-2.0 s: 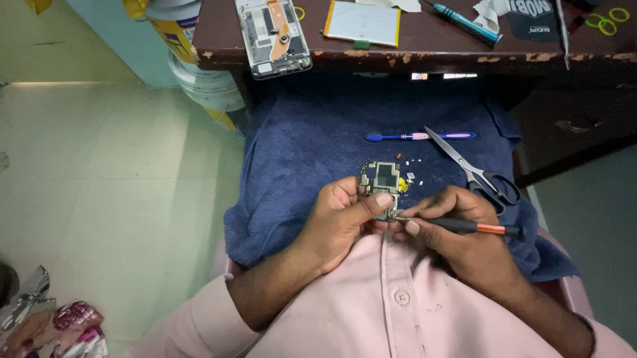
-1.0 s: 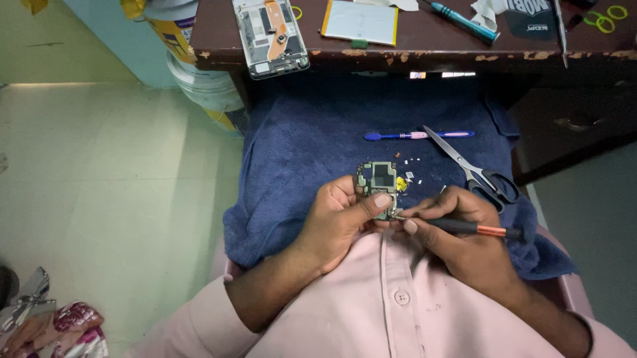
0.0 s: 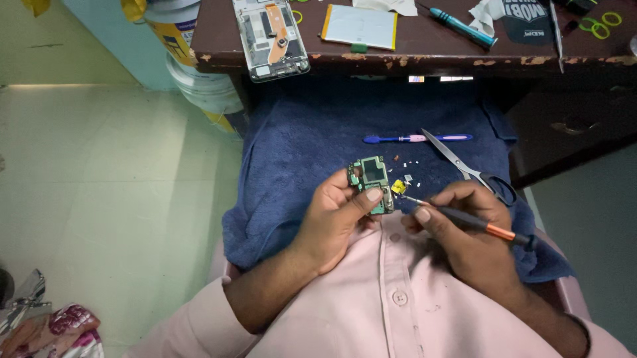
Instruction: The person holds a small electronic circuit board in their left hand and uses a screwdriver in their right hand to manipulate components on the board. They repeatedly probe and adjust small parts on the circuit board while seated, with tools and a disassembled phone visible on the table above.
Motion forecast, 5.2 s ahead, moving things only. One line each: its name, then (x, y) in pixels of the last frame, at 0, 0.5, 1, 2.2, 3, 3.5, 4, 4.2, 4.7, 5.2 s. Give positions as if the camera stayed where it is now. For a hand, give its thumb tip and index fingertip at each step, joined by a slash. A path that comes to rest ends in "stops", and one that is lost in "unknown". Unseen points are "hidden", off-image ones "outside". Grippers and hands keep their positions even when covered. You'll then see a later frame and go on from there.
small green circuit board: (372, 185) (381, 194) (381, 195) (389, 209) (393, 217) (393, 205) (385, 197) (384, 198) stops
black and orange screwdriver: (468, 220) (470, 225) (469, 226) (466, 231) (463, 234) (470, 232) (478, 226) (477, 225) (471, 223) (463, 215)
left hand: (377, 192)/(381, 182) (385, 201)/(392, 191) (384, 202)/(391, 193) (380, 196)/(407, 188) (386, 205)/(408, 196) (384, 203)/(392, 173) (382, 196)/(384, 180) (382, 198)/(382, 179) (382, 202)/(378, 183) (383, 203)/(379, 187)
right hand: (427, 213)/(435, 205) (427, 215)/(431, 208) (427, 216)/(434, 214) (428, 219)/(434, 210) (421, 224)/(425, 216) (430, 220)/(439, 208) (432, 219)/(445, 209) (432, 218)/(443, 209) (428, 220)/(443, 216) (427, 214)/(440, 207)

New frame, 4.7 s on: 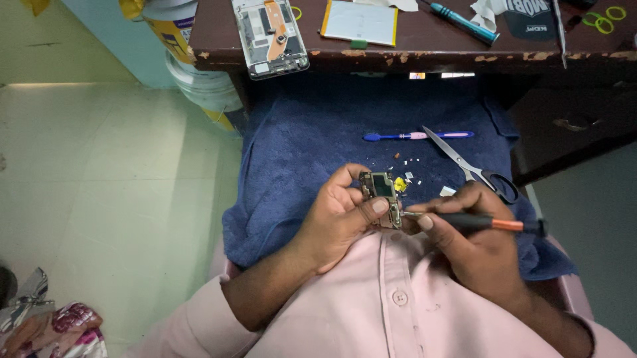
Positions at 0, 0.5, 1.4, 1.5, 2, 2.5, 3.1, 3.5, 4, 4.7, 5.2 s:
small green circuit board: (381, 199) (383, 199) (370, 186) (369, 186) (371, 186) (371, 187) (369, 187) (372, 187) (369, 187) (352, 178) (352, 177)
black and orange screwdriver: (473, 221) (465, 212) (461, 107) (458, 107) (456, 109) (478, 97) (474, 107) (471, 116) (464, 173) (418, 221) (418, 222)
left hand: (383, 199)/(379, 181) (384, 200)/(380, 185) (367, 183)/(368, 172) (366, 182)/(368, 171) (369, 181)/(371, 173) (369, 182)/(369, 173) (366, 182)/(368, 173) (371, 183)/(375, 170) (367, 183)/(368, 170) (351, 174)/(353, 164) (353, 175)/(354, 162)
right hand: (429, 217)/(445, 214) (428, 212)/(441, 205) (453, 114)/(449, 81) (451, 115)/(446, 81) (445, 116)/(440, 83) (462, 110)/(478, 85) (500, 81)/(504, 67) (462, 117)/(463, 117) (443, 205)/(440, 171) (405, 226)/(389, 198) (405, 226)/(389, 198)

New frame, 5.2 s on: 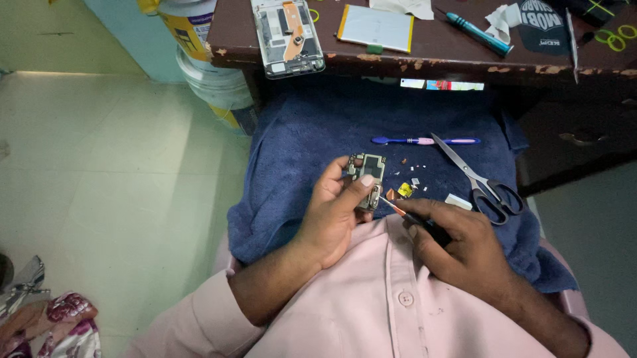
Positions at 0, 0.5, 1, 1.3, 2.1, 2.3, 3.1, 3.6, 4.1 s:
small green circuit board: (366, 181) (372, 185) (376, 188) (374, 186) (375, 187) (377, 189) (382, 198) (380, 193) (377, 194)
black and orange screwdriver: (430, 229) (434, 230) (436, 235) (434, 233) (442, 231) (442, 236) (443, 252) (443, 248) (442, 241)
left hand: (368, 179)/(369, 166) (377, 183)/(375, 177) (375, 185)/(377, 176) (373, 184)/(378, 175) (377, 187)/(378, 174) (377, 192)/(380, 179) (382, 202)/(387, 194) (380, 194)/(388, 187) (379, 197)/(388, 192)
right hand: (417, 232)/(401, 204) (413, 232)/(405, 207) (412, 239)/(407, 214) (411, 236)/(406, 209) (420, 231)/(415, 204) (421, 234)/(413, 201) (422, 248)/(414, 212) (424, 240)/(415, 205) (420, 235)/(415, 199)

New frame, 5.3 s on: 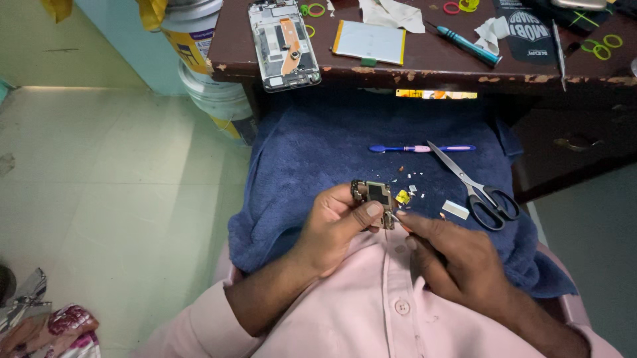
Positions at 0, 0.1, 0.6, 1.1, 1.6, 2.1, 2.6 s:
small green circuit board: (374, 204) (375, 205) (376, 206) (370, 196) (377, 205) (389, 222) (389, 225)
black and orange screwdriver: (434, 251) (433, 255) (431, 258) (452, 231) (452, 243) (450, 248) (441, 233)
left hand: (377, 207)/(384, 204) (379, 208)/(387, 207) (379, 206)/(389, 206) (372, 201)/(379, 192) (381, 214)/(373, 199) (392, 231)/(387, 221) (409, 228)/(402, 219)
right hand: (416, 245)/(406, 215) (416, 250)/(404, 215) (414, 252)/(401, 214) (424, 226)/(433, 205) (424, 236)/(429, 229) (420, 239)/(427, 225) (418, 230)/(420, 215)

